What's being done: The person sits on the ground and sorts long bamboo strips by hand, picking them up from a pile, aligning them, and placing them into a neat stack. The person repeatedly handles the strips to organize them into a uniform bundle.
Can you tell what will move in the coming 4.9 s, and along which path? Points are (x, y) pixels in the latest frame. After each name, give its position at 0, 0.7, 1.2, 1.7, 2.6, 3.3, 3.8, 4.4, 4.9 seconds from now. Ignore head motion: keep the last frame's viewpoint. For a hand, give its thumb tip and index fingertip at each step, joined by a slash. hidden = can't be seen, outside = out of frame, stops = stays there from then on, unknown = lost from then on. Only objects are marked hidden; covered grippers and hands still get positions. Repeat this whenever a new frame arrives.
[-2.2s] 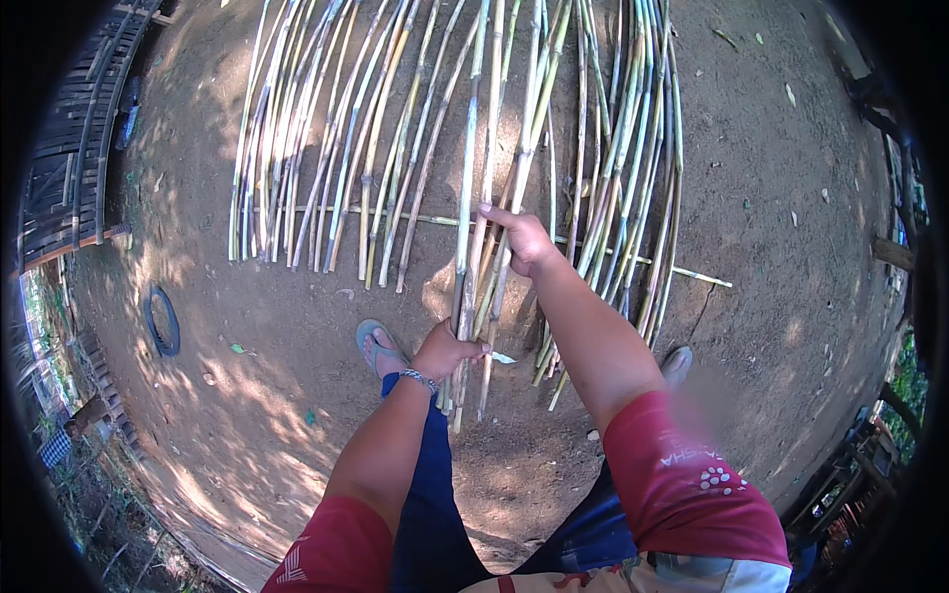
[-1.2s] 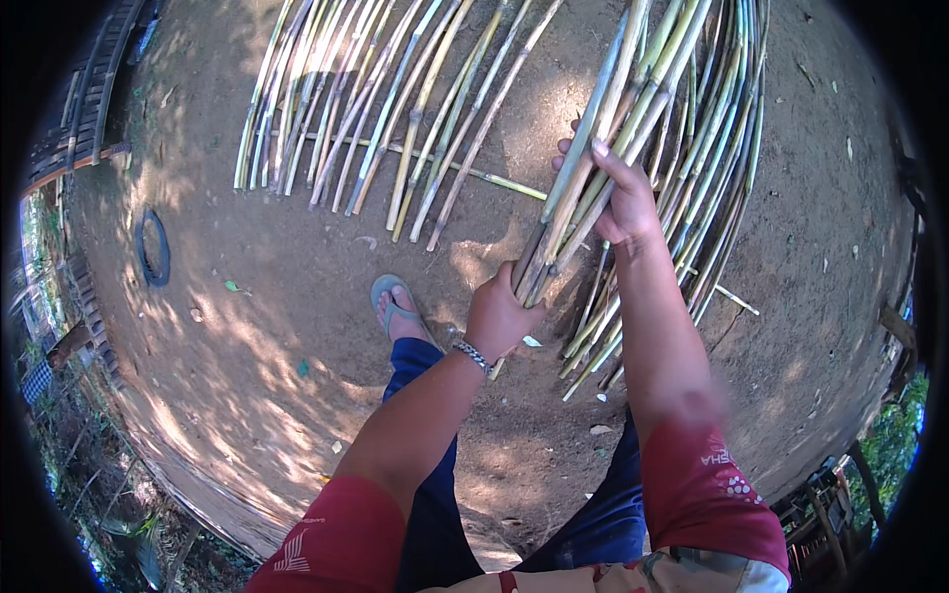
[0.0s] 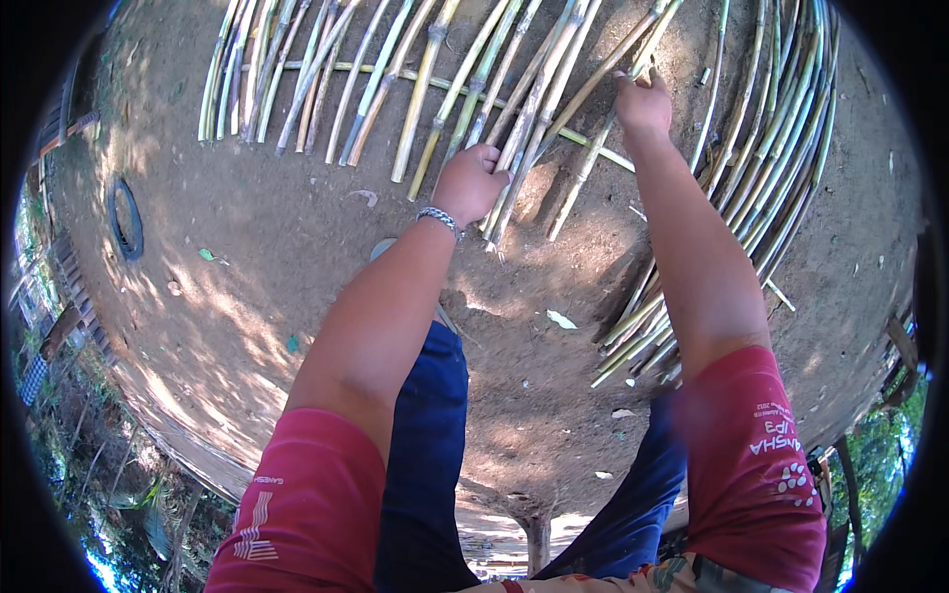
bundle of bamboo poles: (552, 74) (571, 73) (587, 39) (624, 4) outside (570, 38) (589, 49) (596, 17) outside
left hand: (512, 179)/(493, 160) (547, 204)/(529, 204) (507, 187)/(490, 181) (520, 189)/(514, 191) (516, 247)/(497, 236) (493, 181)/(488, 163) (496, 198)/(504, 180) (500, 198)/(496, 192) (540, 280)/(555, 283)
right hand: (611, 78)/(650, 79) (553, 161)/(552, 159) (534, 170)/(540, 171) (550, 185)/(550, 187) (554, 82)/(545, 100) (544, 122)/(588, 100) (562, 141)/(582, 132) (530, 160)/(529, 160) (561, 218)/(560, 232)

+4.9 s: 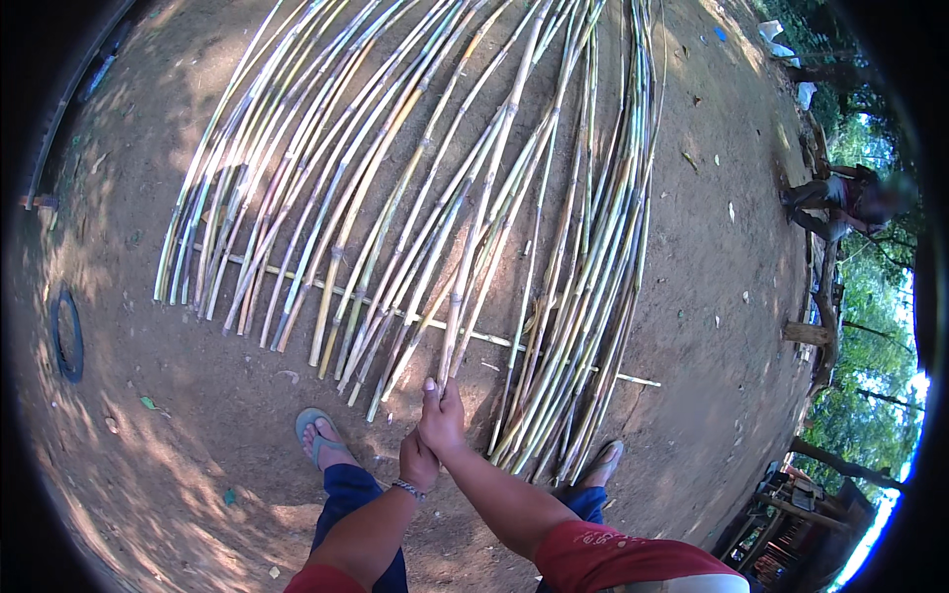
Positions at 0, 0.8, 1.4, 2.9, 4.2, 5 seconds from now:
bundle of bamboo poles: (489, 185) (454, 224) (463, 200) (541, 216) (486, 215) (476, 225)
pale bamboo pole: hidden hidden (420, 226) (427, 220) (423, 230) (401, 232)
left hand: (423, 426)/(436, 427) (396, 384)/(390, 373) (398, 374)/(391, 381) (383, 322)/(375, 318) (385, 330)/(379, 330) (383, 329)/(367, 332)
right hand: (429, 382)/(431, 391) (419, 321)/(426, 329) (414, 296)/(419, 288) (503, 326)/(504, 319) (431, 317)/(435, 321) (428, 301)/(431, 306)

